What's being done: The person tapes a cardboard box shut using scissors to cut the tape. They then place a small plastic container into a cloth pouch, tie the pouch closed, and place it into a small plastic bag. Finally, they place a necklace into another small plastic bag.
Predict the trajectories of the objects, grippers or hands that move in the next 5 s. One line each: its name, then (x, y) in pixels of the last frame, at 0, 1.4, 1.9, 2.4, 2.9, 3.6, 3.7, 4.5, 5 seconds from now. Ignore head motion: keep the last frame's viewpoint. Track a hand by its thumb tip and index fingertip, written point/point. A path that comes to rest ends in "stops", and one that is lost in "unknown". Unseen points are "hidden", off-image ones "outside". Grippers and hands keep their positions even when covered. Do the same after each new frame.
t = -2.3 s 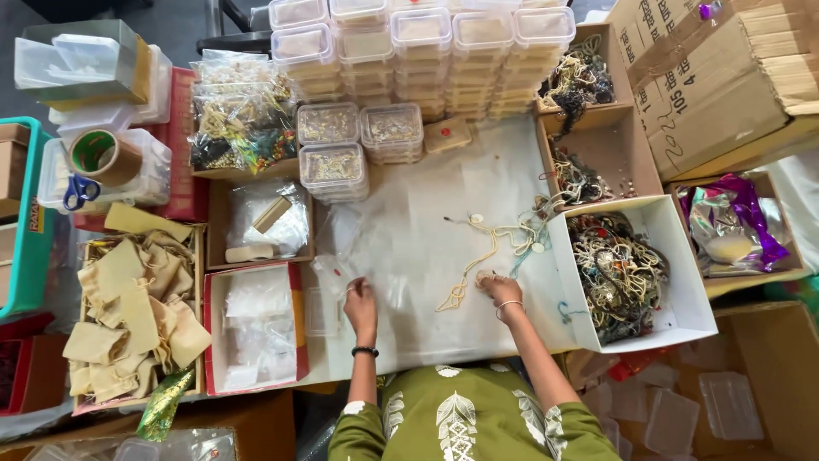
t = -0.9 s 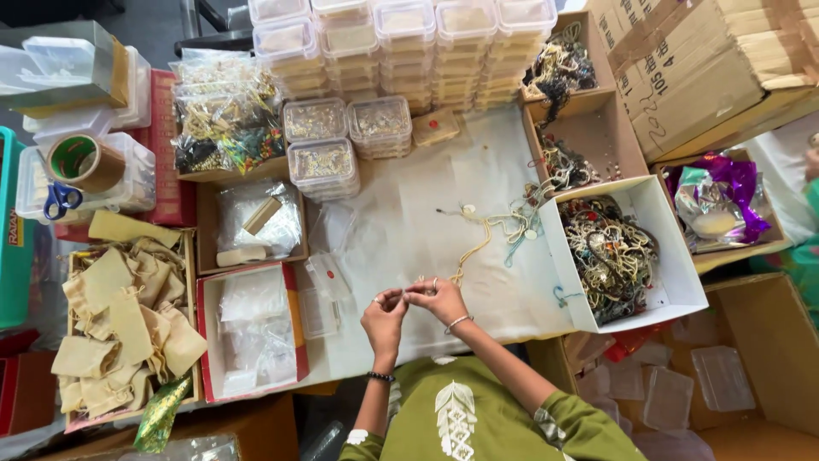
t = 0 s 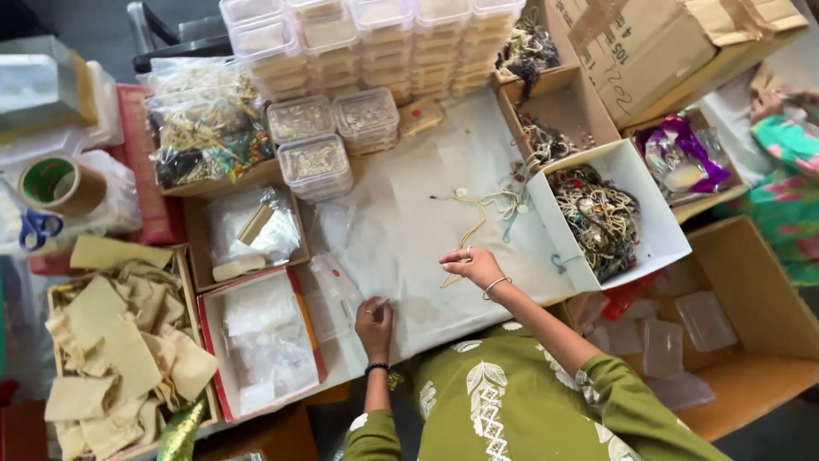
small clear plastic bag: (380, 311) (421, 268) (432, 256) (446, 257) (454, 250) (455, 248) (453, 251) (448, 262) (453, 257)
left hand: (384, 303)/(379, 298) (407, 276)/(392, 269) (436, 274)/(416, 241) (457, 268)/(448, 239) (466, 262)/(444, 236) stops
right hand: (444, 268)/(442, 263) (429, 275)/(432, 274) (429, 263)/(439, 261) (451, 256)/(454, 253) (461, 245)/(457, 228) (469, 238)/(465, 226) (471, 235)/(465, 223) (453, 253)/(447, 247) (455, 258)/(453, 252)

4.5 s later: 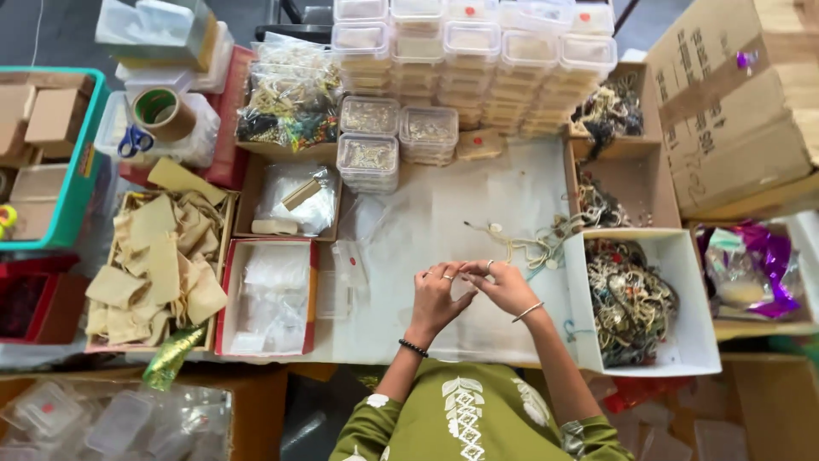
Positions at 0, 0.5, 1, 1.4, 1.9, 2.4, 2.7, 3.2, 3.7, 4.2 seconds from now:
small clear plastic bag: (459, 284) (466, 280) (469, 271) (482, 283) (477, 286) (462, 291) (470, 283) (474, 274) (461, 261) (455, 277)
small coiled necklace: hidden hidden hidden hidden hidden (461, 298) (471, 286) (466, 278) (462, 270) (455, 279)
left hand: (474, 291)/(463, 265) (474, 289)/(466, 259) (473, 289)/(451, 250) (457, 274)/(473, 263) (465, 277)/(477, 279) (445, 277)/(465, 273) (466, 285)/(469, 279) (466, 266)/(469, 270) (453, 266)/(450, 265) (443, 272)/(439, 268)
right hand: (467, 276)/(462, 269) (468, 282)/(467, 276) (471, 280)/(475, 274) (481, 286)/(492, 265) (482, 294)/(484, 291) (474, 287)/(472, 282) (475, 286)/(479, 275) (482, 267)/(490, 259) (475, 263)/(476, 255) (469, 275)/(469, 271)

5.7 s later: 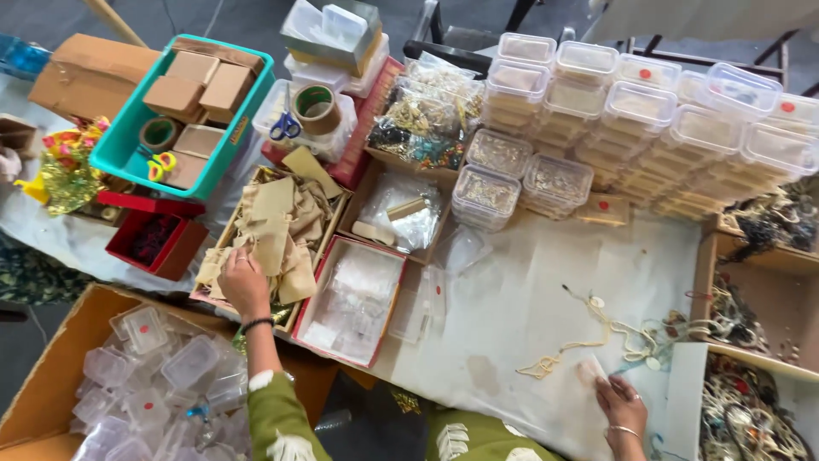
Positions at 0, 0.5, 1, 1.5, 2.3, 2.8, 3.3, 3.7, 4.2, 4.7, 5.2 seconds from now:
small clear plastic bag: (591, 373) (510, 333) (538, 336) (548, 346) hidden hidden hidden hidden hidden hidden hidden
small coiled necklace: (592, 376) (511, 339) hidden hidden hidden hidden hidden hidden hidden hidden hidden
beige cloth drawstring pouch: (239, 254) (472, 295) (529, 318) (523, 331) (520, 329) (542, 332) (536, 330) (526, 333) (529, 325) stops
left hand: (253, 263)/(242, 254) (466, 300)/(465, 283) (528, 322)/(526, 303) (538, 341)/(541, 326) (551, 350)/(553, 338) (548, 350)/(540, 336) (523, 330)/(520, 319) (504, 343)/(508, 333) (533, 347)/(534, 345) (525, 345)/(527, 330) (526, 353)/(538, 331)
right hand: (602, 380)/(605, 375) (533, 335)/(529, 331) (553, 334)/(556, 338) (556, 341)/(558, 345) (548, 343)/(547, 338) (544, 347)/(548, 335) (542, 360)/(553, 357) (546, 358)/(544, 349) (550, 352)/(549, 349) (531, 338)/(530, 331) (535, 354)/(533, 348)

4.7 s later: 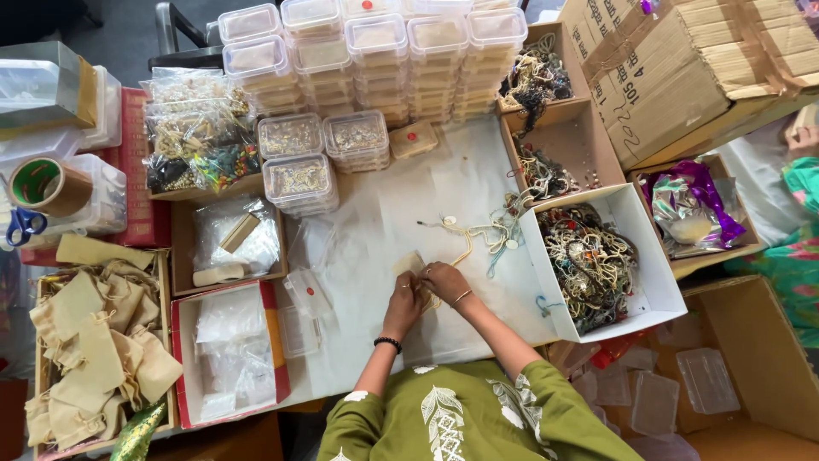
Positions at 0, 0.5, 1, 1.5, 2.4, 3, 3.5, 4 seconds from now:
small clear plastic container: (314, 242) (314, 242) (314, 242) (322, 245) (408, 295) (421, 291) (418, 276) (405, 260)
left hand: (419, 289)/(413, 275) (424, 295)/(422, 270) (410, 280)/(409, 272) (336, 264)/(340, 259) (420, 301)/(420, 285) (400, 280)/(407, 271) (406, 303)/(399, 263) (388, 275)/(386, 252)
right hand: (423, 279)/(419, 273) (433, 289)/(430, 286) (427, 277)/(421, 276) (427, 269)/(426, 263) (417, 264)/(411, 264) (418, 272)/(417, 261) (448, 281)/(423, 260) (427, 263)/(409, 239)

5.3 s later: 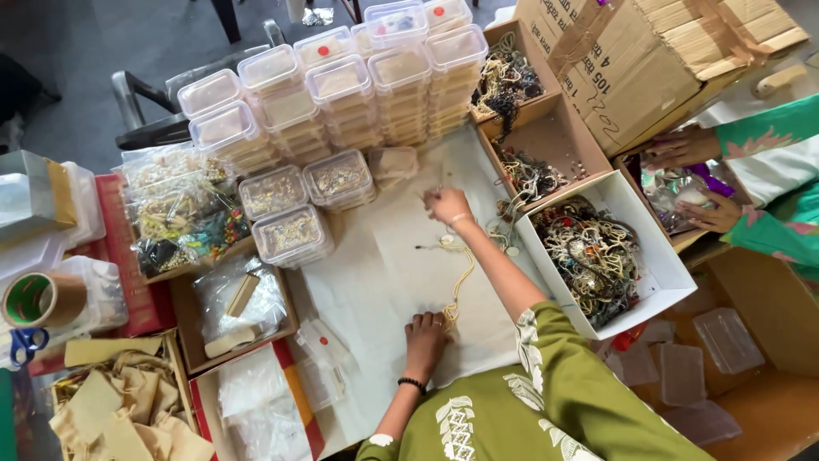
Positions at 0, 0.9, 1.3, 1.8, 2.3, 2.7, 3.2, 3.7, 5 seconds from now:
gold bead necklace with white pendant: (459, 283) (458, 296) (447, 301) (453, 290) (440, 269) (436, 302) (413, 313) (409, 328) (439, 326)
small tangle of cream and blue necklaces: (499, 230) (499, 230) (480, 240) (487, 228) (496, 243) stops
left hand: (447, 337)/(441, 320) (461, 313)/(453, 301) (406, 329)/(397, 326) (412, 296)/(413, 300) (414, 259)/(427, 251) (417, 282)/(434, 266) (394, 313)/(425, 290) (373, 306)/(378, 293) (205, 445)/(209, 442)
right hand: (423, 200)/(425, 206) (474, 281)/(464, 268) (474, 271)/(477, 270) (491, 247)/(497, 234) (443, 276)/(439, 268) (425, 293)/(420, 287) (422, 308)/(415, 302) (434, 329)/(435, 321) (434, 280)/(444, 290)

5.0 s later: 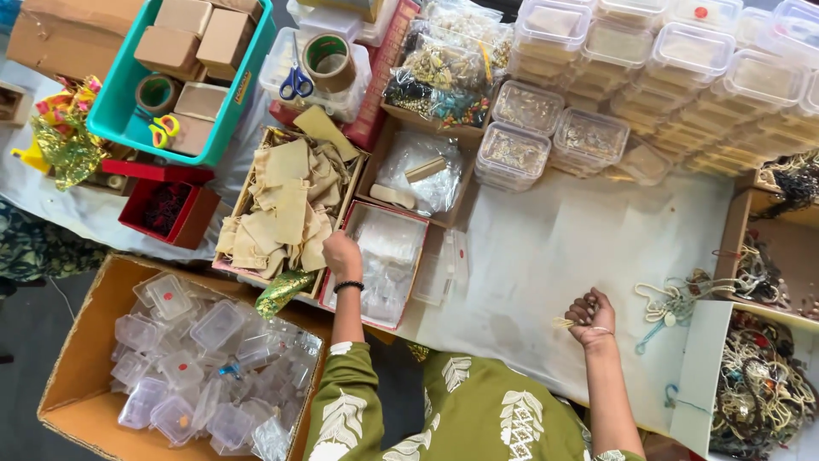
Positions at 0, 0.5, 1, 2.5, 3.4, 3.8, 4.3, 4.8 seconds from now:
gold bead necklace with white pendant: (566, 321) (565, 319) (564, 321) (576, 312) (604, 320) (596, 314) (615, 319) (611, 317)
small clear plastic bag: hidden hidden (365, 258) (535, 296) (576, 303) (583, 292) (584, 295) (587, 316)
left hand: (344, 234)/(346, 234) (346, 251)/(343, 250) (366, 261)/(359, 256) (536, 302)/(534, 280) (577, 305)/(574, 300) (581, 303)/(575, 298) (559, 290)/(559, 292) (573, 336)/(621, 294)
right hand: (593, 285)/(595, 300) (578, 273)/(579, 291) (560, 280)/(564, 300) (554, 308)/(550, 305) (580, 312)/(578, 310) (579, 307)/(584, 304) (590, 312)/(586, 309) (581, 313)/(594, 324)

